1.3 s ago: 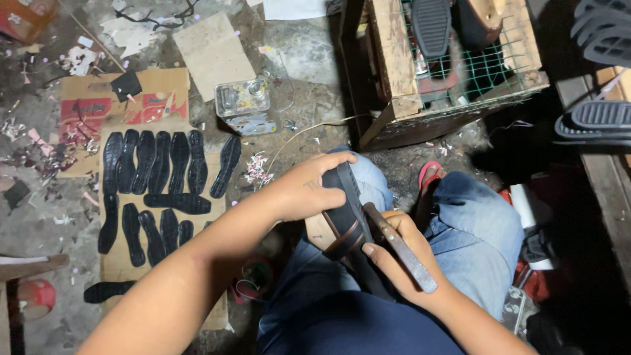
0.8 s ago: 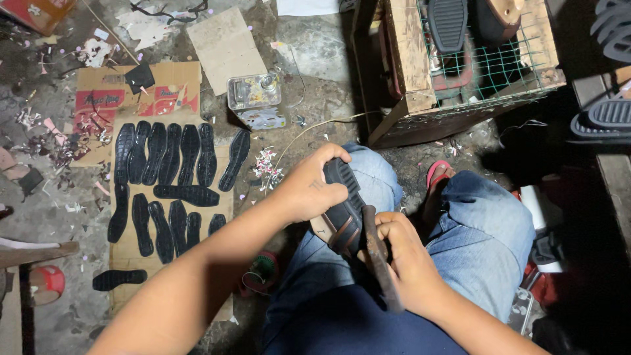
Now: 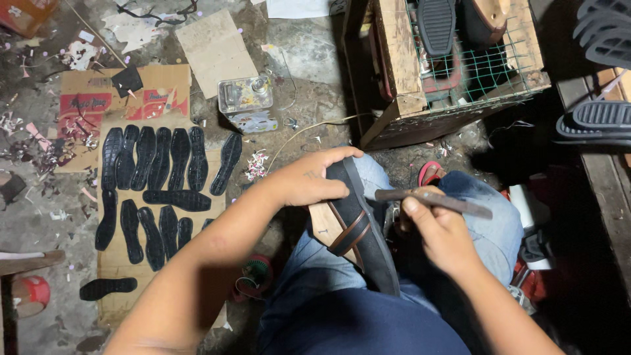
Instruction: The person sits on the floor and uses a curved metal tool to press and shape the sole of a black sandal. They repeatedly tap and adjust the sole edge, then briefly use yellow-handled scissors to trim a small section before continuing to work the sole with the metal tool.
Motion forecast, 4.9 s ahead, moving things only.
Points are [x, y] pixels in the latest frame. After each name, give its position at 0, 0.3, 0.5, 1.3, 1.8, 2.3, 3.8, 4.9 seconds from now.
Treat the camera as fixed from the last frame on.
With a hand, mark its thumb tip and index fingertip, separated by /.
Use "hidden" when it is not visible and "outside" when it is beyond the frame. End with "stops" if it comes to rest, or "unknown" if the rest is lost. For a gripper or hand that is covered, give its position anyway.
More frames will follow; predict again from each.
black shoe with brown trim on a wooden last: [353, 225] [355, 221] [367, 211] [360, 237] [353, 235] [365, 223] [386, 210] [422, 247]
cobbler's hammer with curved metal head: [426, 204] [420, 190] [447, 197] [450, 229] [440, 236] [446, 222] [490, 248] hidden
left hand: [344, 190]/[362, 160] [351, 192]/[360, 152] [372, 201]/[368, 151] [388, 200]/[385, 169] [373, 193]/[375, 171] [379, 164]/[391, 157] [404, 196]/[410, 170] [434, 189]/[435, 165]
right hand: [410, 202]/[407, 205] [397, 186]/[397, 200] [433, 191]/[427, 209] [419, 228]/[420, 238] [393, 232]/[402, 236] [410, 229]/[417, 229] [459, 252]/[478, 236] [491, 293]/[484, 278]

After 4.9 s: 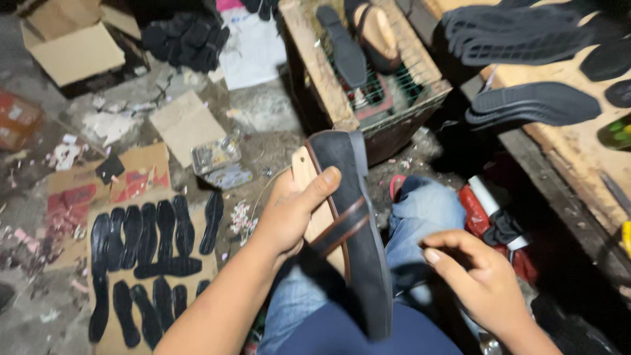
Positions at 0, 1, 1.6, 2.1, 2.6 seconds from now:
black shoe with brown trim on a wooden last: [347, 225] [395, 248] [396, 239] [395, 233] [383, 203]
left hand: [337, 176]/[343, 161] [407, 219]/[385, 172] [399, 219]/[387, 165] [418, 234]/[384, 167] [390, 262]/[371, 155]
right hand: [430, 258]/[424, 248] [436, 244]/[432, 242] [442, 228]/[435, 220] [441, 210]/[449, 209] [437, 222]/[434, 196]

